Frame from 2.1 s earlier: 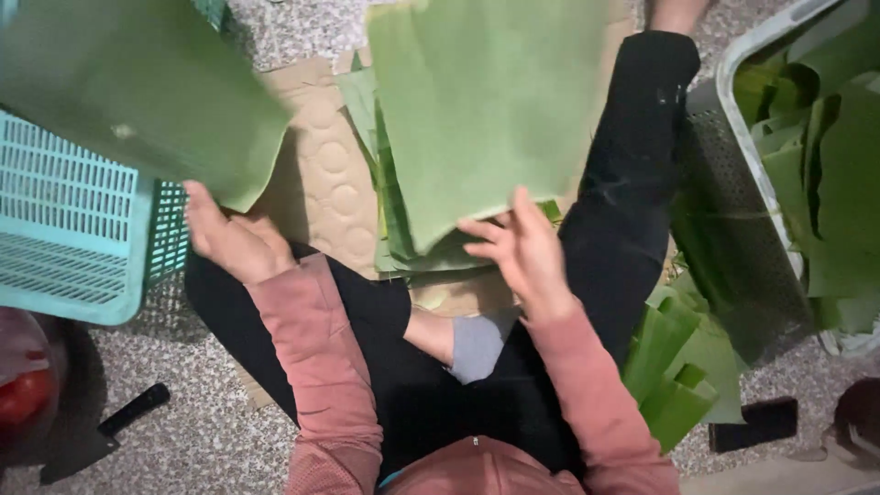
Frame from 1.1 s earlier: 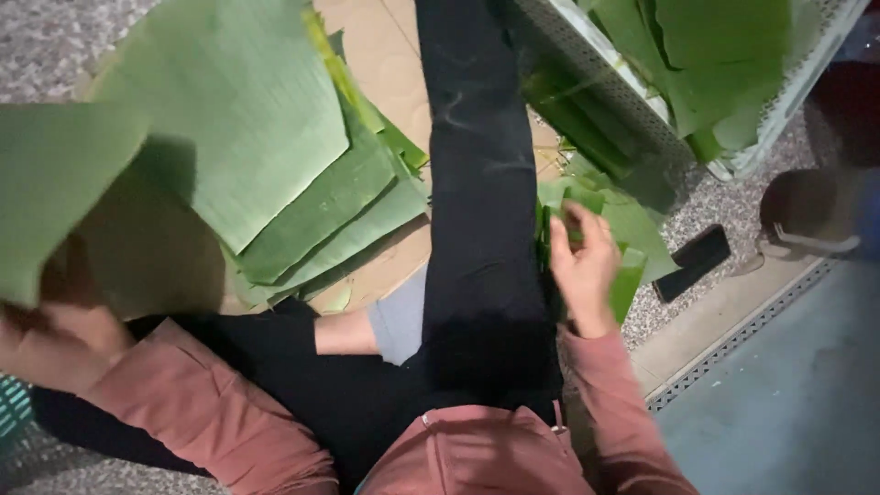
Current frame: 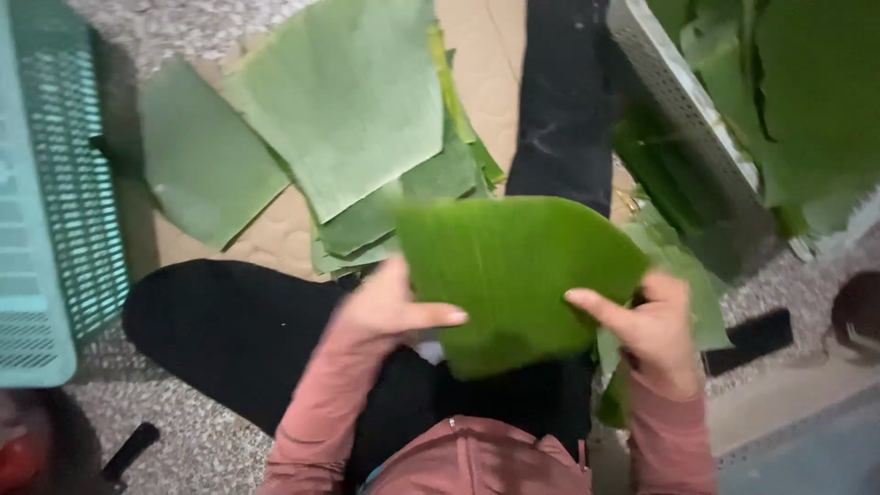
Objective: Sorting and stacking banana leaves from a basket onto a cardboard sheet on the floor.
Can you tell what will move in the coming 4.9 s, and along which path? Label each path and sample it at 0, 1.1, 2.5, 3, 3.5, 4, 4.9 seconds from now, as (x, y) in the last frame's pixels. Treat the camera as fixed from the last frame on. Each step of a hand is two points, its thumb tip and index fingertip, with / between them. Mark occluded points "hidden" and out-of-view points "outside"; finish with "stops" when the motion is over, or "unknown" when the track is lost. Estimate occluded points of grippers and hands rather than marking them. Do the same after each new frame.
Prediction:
pale banana leaf piece with curled edge: (516, 282) (387, 173) (559, 136) stops
pale banana leaf piece with yellowish edge: hidden hidden hidden (574, 295) (506, 306) (570, 270) (570, 270)
bunch of dark green banana leaves: (818, 96) (818, 96) (818, 96) (818, 96) (818, 96) (818, 96) outside
left hand: (459, 318)/(471, 274) (327, 208)/(318, 224) (292, 206)/(294, 198) (344, 229)/(362, 216) (449, 287)/(449, 271) (448, 284)/(460, 272) (450, 277)/(460, 267)
right hand: (570, 304)/(593, 265) (459, 150)/(455, 141) (629, 295)/(653, 272) (604, 353)/(615, 345) (572, 318)/(561, 315) (715, 105)/(719, 90) outside

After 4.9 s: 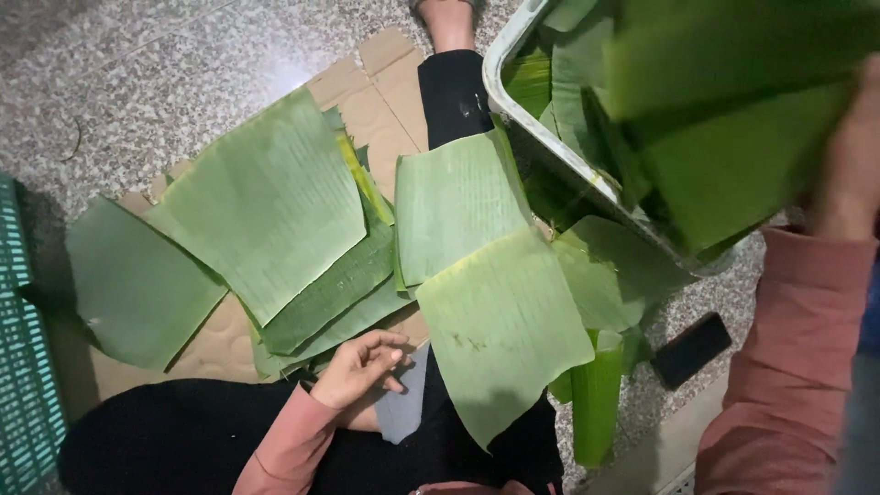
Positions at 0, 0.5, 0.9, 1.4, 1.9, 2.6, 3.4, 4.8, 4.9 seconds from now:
small banana leaf piece with slit: hidden hidden (611, 50) (569, 219) (390, 326) (344, 261) (517, 311) stops
bunch of dark green banana leaves: (729, 117) (669, 123) (660, 141) (660, 141) (660, 141) (660, 141) (660, 141) (660, 141) hidden
green banana leaf piece with light underside: hidden hidden hidden hidden hidden hidden hidden (750, 74) (705, 102)
left hand: (397, 358)/(406, 344) (398, 357)/(408, 343) (400, 358)/(408, 345) (429, 346)/(414, 290) (288, 319)/(281, 299) (232, 274)/(220, 253) (210, 267)/(214, 260) (187, 273)/(192, 266) (186, 275)/(192, 266)
right hand: (837, 83)/(875, 84) (735, 69)/(740, 42) (585, 38)/(580, 16) (637, 214)/(637, 137) (430, 364)/(407, 341) (367, 249)/(373, 250) (550, 115)/(578, 91) (849, 84)/(856, 61) (753, 101)/(749, 121)

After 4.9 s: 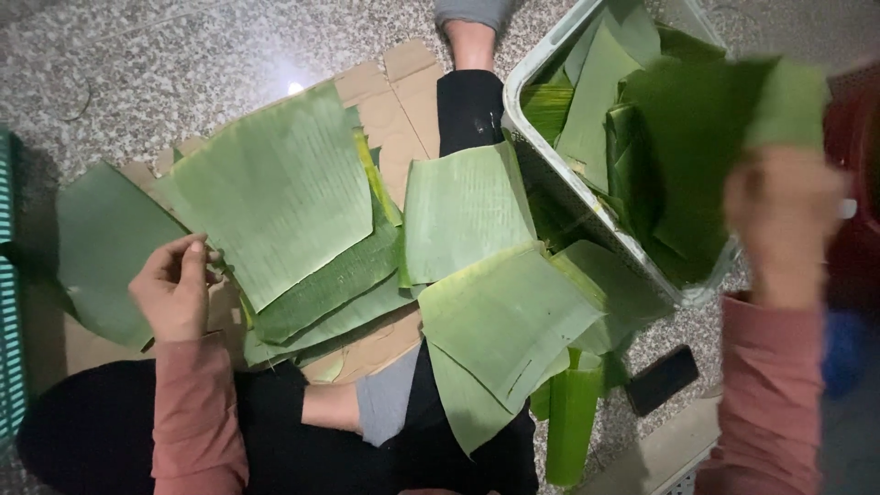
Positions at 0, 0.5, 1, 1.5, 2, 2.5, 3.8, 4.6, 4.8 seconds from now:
green banana leaf piece with light underside: (722, 144) (626, 171) (639, 149) (639, 149) (639, 149) hidden hidden hidden hidden
handful of glossy green banana leaves: hidden hidden (722, 159) (729, 167) (809, 180) (803, 167) (757, 211) stops
squarish green banana leaf pieces: hidden hidden hidden hidden hidden hidden (650, 61) (682, 125) (683, 125)
right hand: (762, 150)/(756, 168) (665, 163)/(661, 168) (669, 195)/(707, 192) (688, 220)/(710, 244) (797, 199)/(807, 192) (769, 176)/(769, 163) (660, 40)/(663, 37) (599, 109)/(621, 122) (573, 118)/(609, 123)

